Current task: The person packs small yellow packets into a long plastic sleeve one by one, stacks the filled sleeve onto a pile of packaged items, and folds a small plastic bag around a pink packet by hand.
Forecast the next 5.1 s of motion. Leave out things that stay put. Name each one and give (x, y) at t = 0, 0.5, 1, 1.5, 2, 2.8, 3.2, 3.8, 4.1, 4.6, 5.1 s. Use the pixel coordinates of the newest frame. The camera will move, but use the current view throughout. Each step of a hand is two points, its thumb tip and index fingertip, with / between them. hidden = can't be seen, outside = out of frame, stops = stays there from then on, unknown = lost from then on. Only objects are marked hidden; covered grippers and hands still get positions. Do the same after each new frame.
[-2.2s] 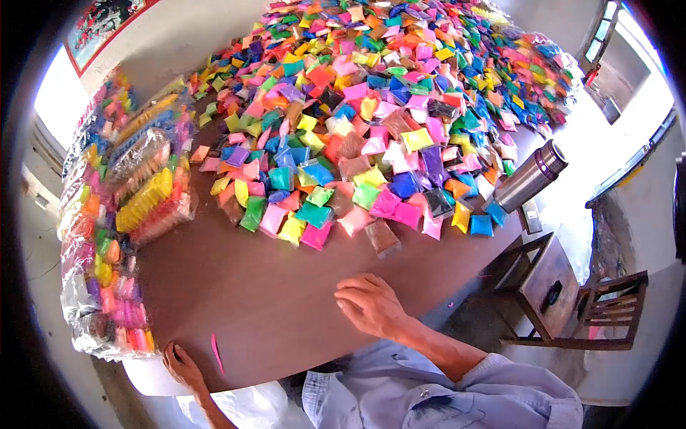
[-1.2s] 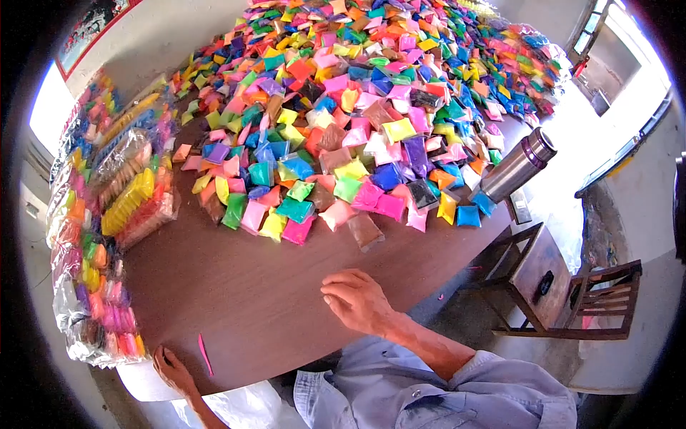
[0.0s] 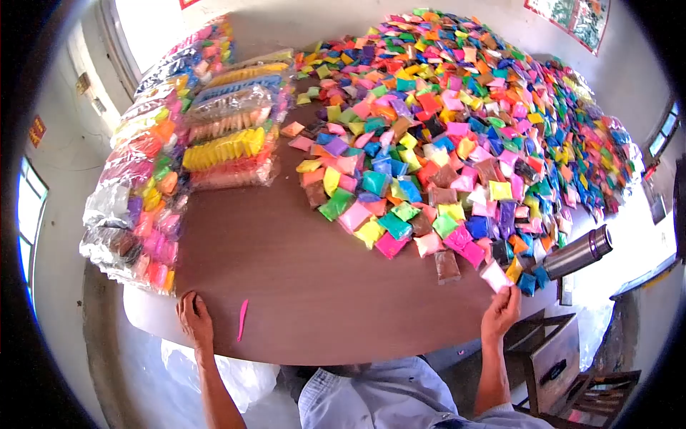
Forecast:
small light pink packet: (495, 277) (357, 333) (324, 303) (317, 282) (320, 283) (326, 296) (324, 301) (320, 271) stops
left hand: (196, 299)/(193, 293) (258, 304)/(253, 296) (308, 284)/(314, 293) (310, 276)/(318, 279) (317, 279)/(325, 288) (313, 278)/(318, 283) (310, 278)/(312, 283) (310, 277)/(317, 293) (313, 277)/(318, 286) (320, 280)/(320, 283) (309, 275)/(316, 286)
right hand: (504, 289)/(506, 285) (373, 320)/(372, 316) (322, 282)/(323, 281) (324, 274)/(327, 279) (326, 269)/(330, 277) (325, 275)/(329, 279) (320, 280)/(332, 284) (328, 264)/(330, 264) (327, 270)/(326, 269) (328, 268)/(325, 267) (327, 276)/(324, 270)

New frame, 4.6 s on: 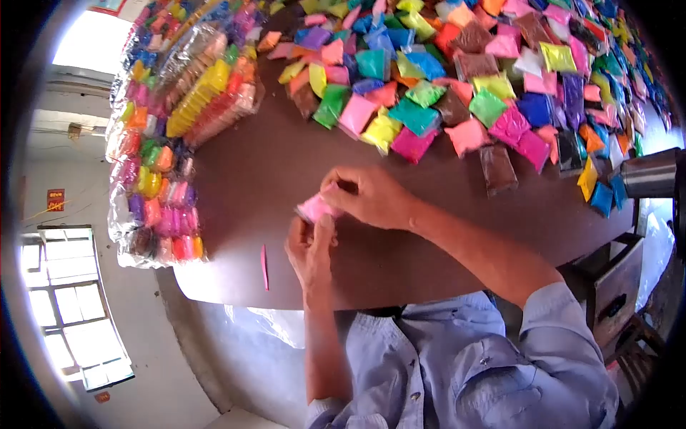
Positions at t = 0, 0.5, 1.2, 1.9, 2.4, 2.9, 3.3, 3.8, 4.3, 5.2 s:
small light pink packet: (318, 208) (318, 208) (326, 210) (329, 218) (331, 215) (323, 211) (315, 210) (314, 202) (315, 203) (333, 219)
left hand: (322, 213)/(327, 215) (305, 212)/(321, 221) (311, 212)/(326, 221) (310, 213)/(323, 214) (325, 211)/(334, 223) (315, 212)/(330, 212) (309, 212)/(324, 212) (319, 212)/(331, 215) (313, 211)/(327, 217) (313, 213)/(324, 222)

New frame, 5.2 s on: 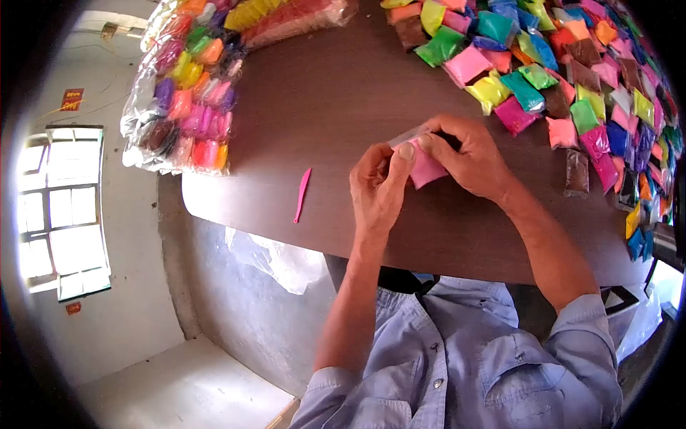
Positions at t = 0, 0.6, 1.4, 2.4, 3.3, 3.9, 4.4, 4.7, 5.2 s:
small light pink packet: (422, 160) (423, 167) (421, 167) (420, 150) (425, 133) (415, 130) (406, 137) (412, 150) (415, 155)
left hand: (404, 145)/(409, 160) (407, 146)/(408, 155) (403, 146)/(408, 152) (407, 143)/(406, 164) (425, 148)/(423, 156) (410, 151)/(415, 159) (399, 146)/(408, 151) (391, 151)/(399, 152) (395, 147)/(398, 147)
right hand: (423, 140)/(425, 143) (424, 142)/(422, 141) (422, 140)/(418, 136) (428, 136)/(428, 141) (437, 123)/(436, 130) (430, 126)/(430, 125) (424, 138)/(426, 138) stops

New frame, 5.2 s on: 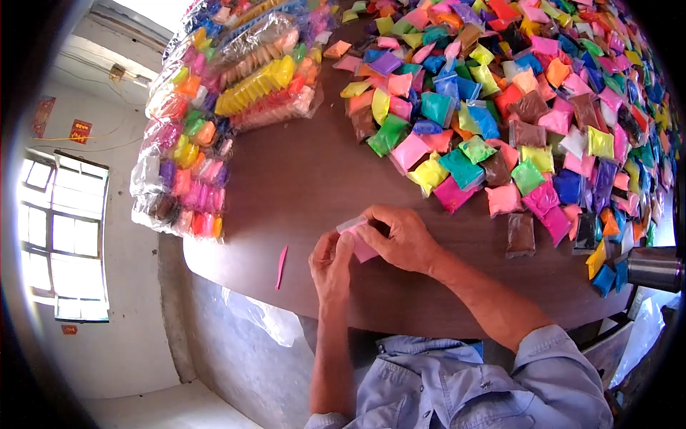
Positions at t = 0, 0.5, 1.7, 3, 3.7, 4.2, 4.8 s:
small light pink packet: (360, 240) (359, 242) (358, 246) (344, 225) (350, 223) (354, 235) (359, 243)

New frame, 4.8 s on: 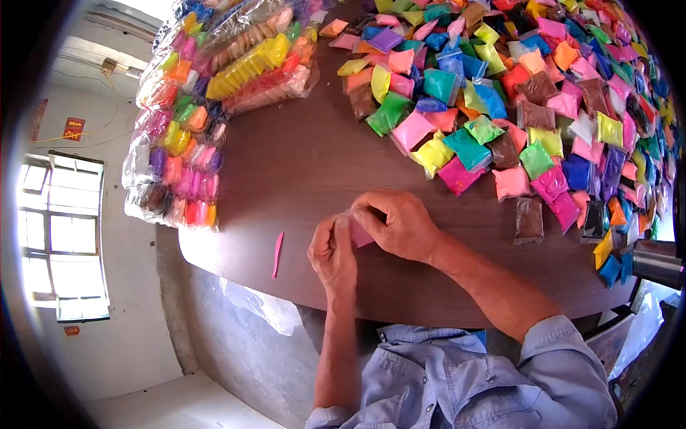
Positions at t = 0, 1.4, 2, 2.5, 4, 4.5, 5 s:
small light pink packet: (359, 228) (344, 208) (343, 201) (343, 199) (354, 224) stops
right hand: (358, 213)/(359, 211) (356, 212)/(360, 204) (358, 211)/(359, 194) (359, 211)/(360, 192) (360, 217)/(358, 208) stops

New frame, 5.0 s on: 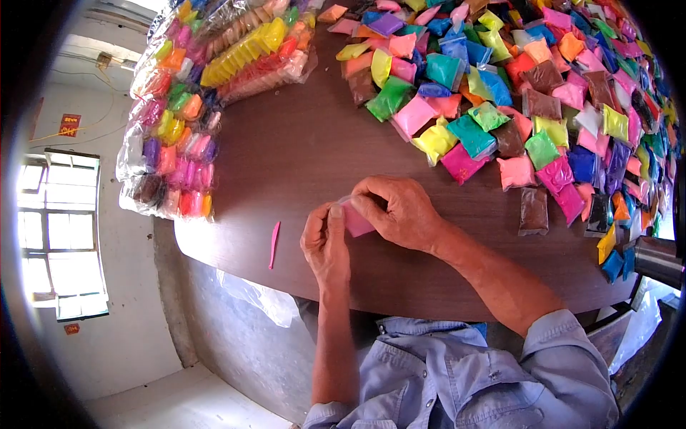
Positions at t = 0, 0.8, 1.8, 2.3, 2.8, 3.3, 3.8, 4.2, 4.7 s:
small light pink packet: (356, 218) (360, 221) (380, 178) (395, 155) (401, 149) (392, 146) (388, 149) (387, 145) (391, 138)
left hand: (334, 208)/(338, 205) (341, 209)/(345, 204) (360, 168)/(364, 169) (391, 128)/(387, 140) (394, 132)/(392, 137) (387, 126)/(391, 130) (382, 123)/(385, 131) (385, 122)/(390, 127) (388, 124)/(390, 136)
right hand: (358, 200)/(360, 198) (356, 205)/(358, 203) (385, 158)/(387, 157) (401, 134)/(401, 134) (414, 128)/(409, 135) (403, 132)/(404, 138) (394, 130)/(398, 140) (396, 130)/(399, 138) (400, 129)/(402, 137)

